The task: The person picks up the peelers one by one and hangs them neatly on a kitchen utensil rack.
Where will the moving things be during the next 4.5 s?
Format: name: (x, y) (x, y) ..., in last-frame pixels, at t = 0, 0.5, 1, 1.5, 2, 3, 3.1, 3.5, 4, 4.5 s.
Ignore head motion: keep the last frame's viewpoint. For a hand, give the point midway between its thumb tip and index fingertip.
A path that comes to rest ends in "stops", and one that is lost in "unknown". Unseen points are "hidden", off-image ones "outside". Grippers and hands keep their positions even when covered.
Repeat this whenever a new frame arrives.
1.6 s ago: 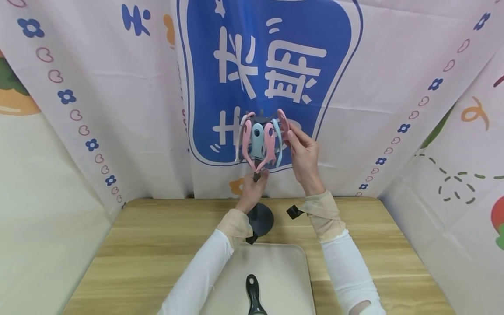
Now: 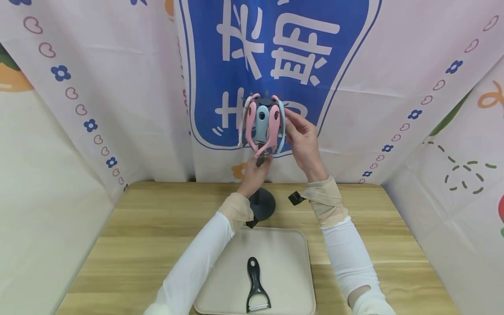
black peeler: (256, 284) (256, 284) (256, 284) (256, 284) (256, 284) (253, 282) (254, 282) (259, 277) (271, 261) (280, 240)
right hand: (277, 115) (275, 118) (279, 141) (264, 194) (250, 247) (243, 277) (244, 277) (251, 274) (259, 259) (268, 237)

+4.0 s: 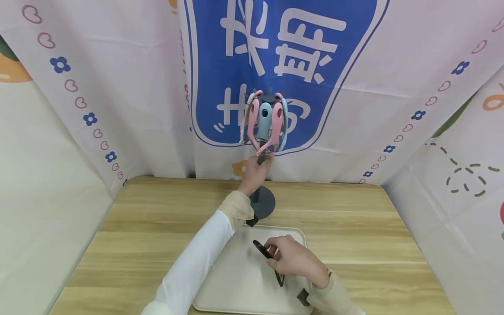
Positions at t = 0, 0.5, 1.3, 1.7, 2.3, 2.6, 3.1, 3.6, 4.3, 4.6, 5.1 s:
black peeler: (270, 260) (280, 238) (291, 205) (298, 188) (301, 169) (300, 162) (295, 138) (290, 121) (284, 104) (279, 101) (275, 100)
right hand: (258, 257) (268, 236) (280, 201) (287, 189) (290, 170) (290, 162) (284, 139) (280, 123) (277, 111) (273, 110) (271, 108)

